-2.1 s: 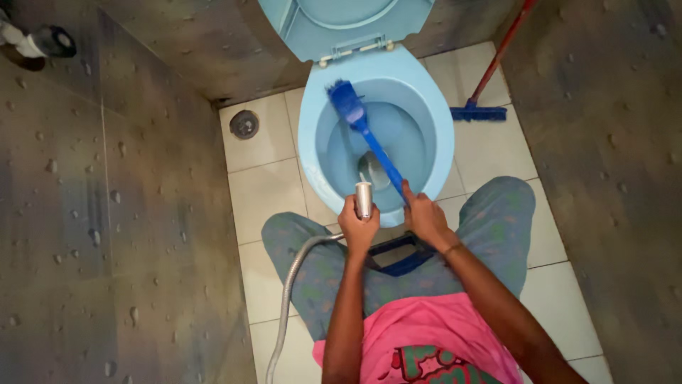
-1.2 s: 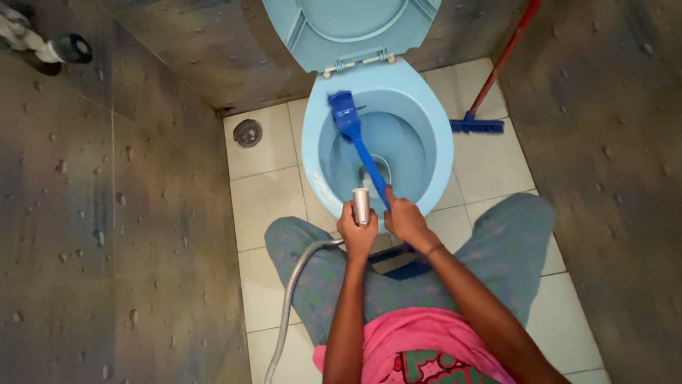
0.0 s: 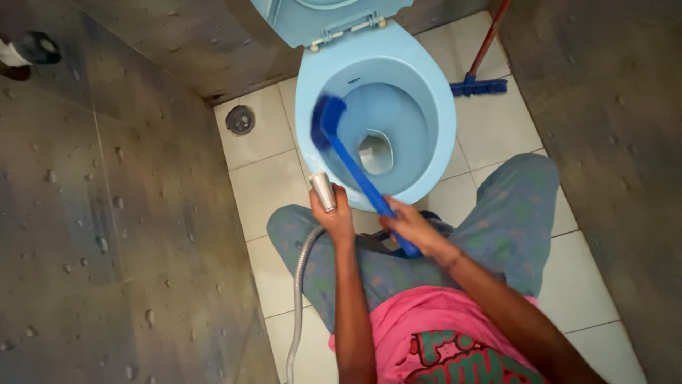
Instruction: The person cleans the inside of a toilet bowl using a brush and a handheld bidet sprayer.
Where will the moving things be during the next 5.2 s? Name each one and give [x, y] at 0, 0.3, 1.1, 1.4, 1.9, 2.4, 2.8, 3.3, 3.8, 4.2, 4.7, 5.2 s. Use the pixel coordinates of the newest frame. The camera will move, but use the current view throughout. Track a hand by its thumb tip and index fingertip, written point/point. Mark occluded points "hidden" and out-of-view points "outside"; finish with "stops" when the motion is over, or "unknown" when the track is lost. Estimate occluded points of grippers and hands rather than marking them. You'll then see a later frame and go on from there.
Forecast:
blue toilet brush: [360, 177] [354, 146] [380, 115] [435, 105] [482, 142] [418, 131] [371, 182] [463, 177] [371, 130] [454, 208] [438, 196] [431, 219]
chrome bidet sprayer: [324, 193] [319, 194] [313, 198] [316, 200] [324, 204] [322, 205] [328, 203] [324, 202] [324, 202] [366, 194] [350, 148] [348, 132]
left hand: [339, 186]/[333, 189] [334, 187]/[329, 190] [330, 190]/[321, 189] [331, 193]/[325, 192] [337, 197]/[332, 197] [336, 196]/[332, 197] [342, 196]/[337, 195] [339, 195]/[333, 197] [338, 194]/[334, 197] [380, 196]/[368, 200] [363, 153]/[350, 160] [365, 140]/[355, 143]
right hand: [379, 218]/[374, 204] [362, 184]/[360, 173] [406, 130]/[403, 133] [484, 127]/[440, 120] [553, 130]/[516, 138] [433, 152]/[425, 149] [388, 228]/[382, 220] [524, 217]/[511, 195] [423, 156]/[404, 129] [498, 248]/[484, 214] [468, 242]/[452, 238] [468, 270]/[482, 285]

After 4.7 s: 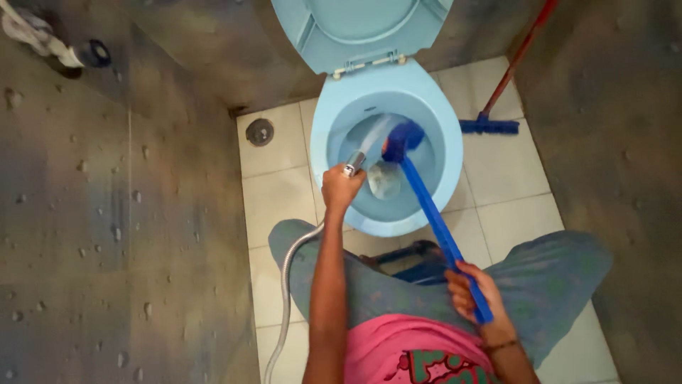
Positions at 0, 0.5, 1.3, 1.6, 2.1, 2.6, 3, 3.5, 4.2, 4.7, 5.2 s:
blue toilet brush: [434, 218] [425, 239] [443, 226] [450, 236] [484, 269] [408, 274] [356, 210] [490, 264] [372, 167] [513, 222] [396, 141]
chrome bidet sprayer: [353, 165] [353, 150] [329, 179] [329, 188] [307, 220] [277, 220] [254, 232] [231, 254] [245, 260] [230, 273] [252, 283]
left hand: [365, 171]/[352, 177] [368, 159]/[359, 160] [342, 179]/[342, 181] [342, 189]/[342, 191] [323, 217]/[324, 215] [289, 214]/[291, 214] [262, 226]/[265, 227] [233, 246]/[236, 245] [253, 251]/[255, 252] [231, 267]/[234, 266] [251, 273]/[253, 273]
right hand: [459, 265]/[444, 259] [457, 292]/[470, 309] [467, 286]/[481, 305] [468, 295]/[480, 311] [524, 347]/[523, 298] [454, 332]/[438, 289] [389, 263]/[380, 223] [537, 349]/[530, 292] [407, 214]/[397, 179] [554, 298]/[547, 251] [421, 184]/[413, 161]

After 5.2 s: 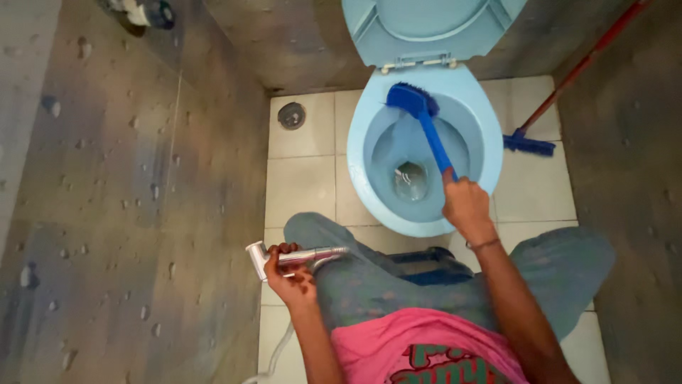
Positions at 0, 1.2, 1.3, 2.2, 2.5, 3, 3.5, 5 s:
blue toilet brush: [437, 147] [412, 180] [414, 162] [472, 164] [479, 138] [427, 213] [472, 136] [450, 144]
chrome bidet sprayer: [271, 260] [267, 256] [268, 254] [275, 251] [274, 253] [280, 246] [286, 241] [289, 246]
left hand: [271, 251]/[273, 251] [268, 249]/[271, 249] [269, 247]/[272, 247] [279, 243]/[282, 242] [277, 245]/[281, 244] [286, 237]/[287, 238] [294, 232]/[295, 233] [300, 237]/[300, 235]
right hand: [454, 195]/[450, 170] [424, 215]/[421, 198] [429, 192]/[426, 182] [495, 161]/[481, 152] [506, 141]/[498, 141] [450, 233]/[444, 238] [497, 170]/[498, 159] [460, 187]/[468, 174]

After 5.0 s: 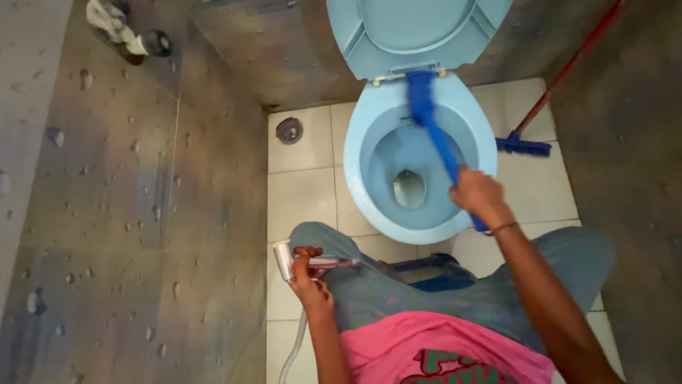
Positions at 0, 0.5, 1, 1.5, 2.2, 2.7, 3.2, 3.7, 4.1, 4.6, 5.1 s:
blue toilet brush: [442, 147] [496, 233] [435, 239] [417, 210] [411, 224] [445, 179] [483, 233] [448, 234] [459, 251] [476, 250] [500, 235]
chrome bidet sprayer: [293, 262] [296, 257] [305, 251] [314, 259] [325, 248] [337, 250] [345, 257] [331, 258] [350, 257] [354, 258] [363, 254]
left hand: [303, 253]/[303, 251] [311, 249]/[309, 247] [323, 244]/[321, 241] [333, 255]/[330, 251] [348, 242]/[340, 238] [360, 247]/[349, 238] [363, 256]/[353, 247] [356, 256]/[345, 247] [369, 255]/[360, 248] [373, 257]/[363, 249] [379, 254]/[369, 247]
right hand: [456, 188]/[463, 174] [514, 273]/[518, 257] [462, 281]/[464, 261] [435, 242]/[437, 228] [430, 243]/[432, 237] [455, 221]/[465, 207] [497, 274]/[503, 255] [457, 270]/[463, 252] [471, 284]/[471, 276] [490, 284]/[484, 270] [537, 269]/[513, 265]

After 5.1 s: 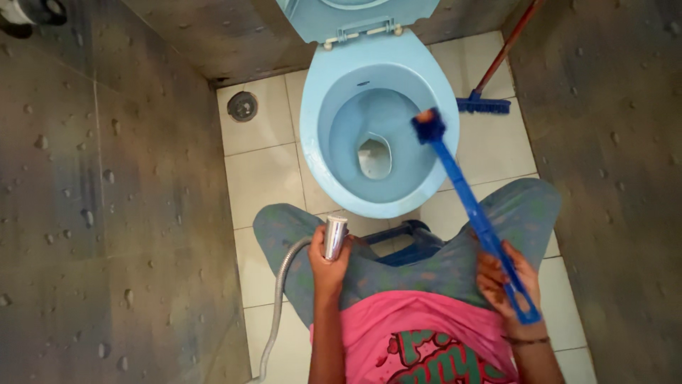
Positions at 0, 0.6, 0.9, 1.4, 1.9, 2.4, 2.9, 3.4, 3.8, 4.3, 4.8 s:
blue toilet brush: [473, 210] [474, 165] [466, 168] [471, 192] [473, 187] [476, 191] [481, 237] [441, 257] [430, 249] [404, 216] [402, 235]
chrome bidet sprayer: [335, 239] [343, 241] [323, 231] [276, 233] [322, 221] [333, 178] [320, 175] [287, 188] [291, 190] [300, 192] [255, 209]
left hand: [351, 237]/[340, 231] [358, 241]/[348, 232] [341, 231]/[331, 224] [292, 221]/[294, 220] [349, 215]/[335, 215] [340, 184]/[328, 180] [324, 185]/[315, 179] [294, 198]/[283, 191] [299, 201]/[286, 197] [305, 201]/[294, 199] [269, 206]/[254, 209]
right hand: [509, 243]/[485, 240] [468, 215]/[485, 205] [466, 225]/[485, 205] [471, 246]/[469, 231] [461, 234]/[464, 222] [460, 236]/[466, 223] [492, 291]/[491, 266] [475, 307]/[468, 268] [471, 293]/[464, 259] [440, 260]/[432, 223] [427, 280]/[422, 247]

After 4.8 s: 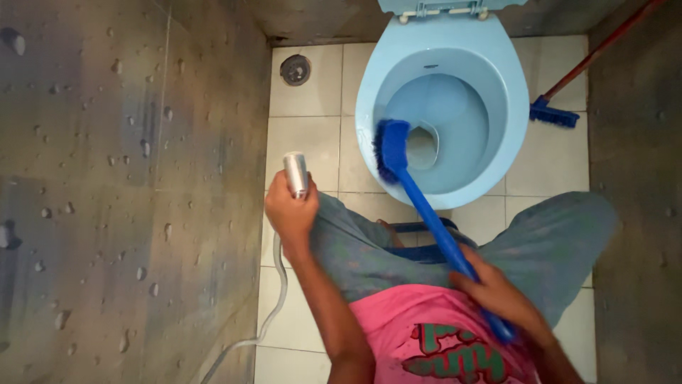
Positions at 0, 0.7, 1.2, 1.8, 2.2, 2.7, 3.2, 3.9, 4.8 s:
blue toilet brush: [436, 227] [419, 216] [400, 187] [466, 139] [456, 189] [457, 196] [448, 222] [462, 175] [522, 145]
chrome bidet sprayer: [296, 175] [298, 192] [311, 187] [324, 154] [343, 145] [354, 144] [352, 151] [316, 158] [372, 151]
left hand: [310, 174]/[295, 175] [312, 189]/[294, 182] [326, 189]/[307, 176] [345, 156]/[327, 148] [355, 154]/[340, 137] [361, 158]/[350, 138] [357, 164]/[347, 143] [325, 167]/[312, 154] [379, 157]/[365, 158]
right hand: [454, 276]/[454, 242] [435, 253]/[446, 229] [414, 231]/[427, 206] [455, 181]/[444, 175] [455, 245]/[450, 225] [456, 248]/[467, 232] [460, 259]/[466, 238] [479, 217]/[485, 181] [512, 208]/[528, 183]

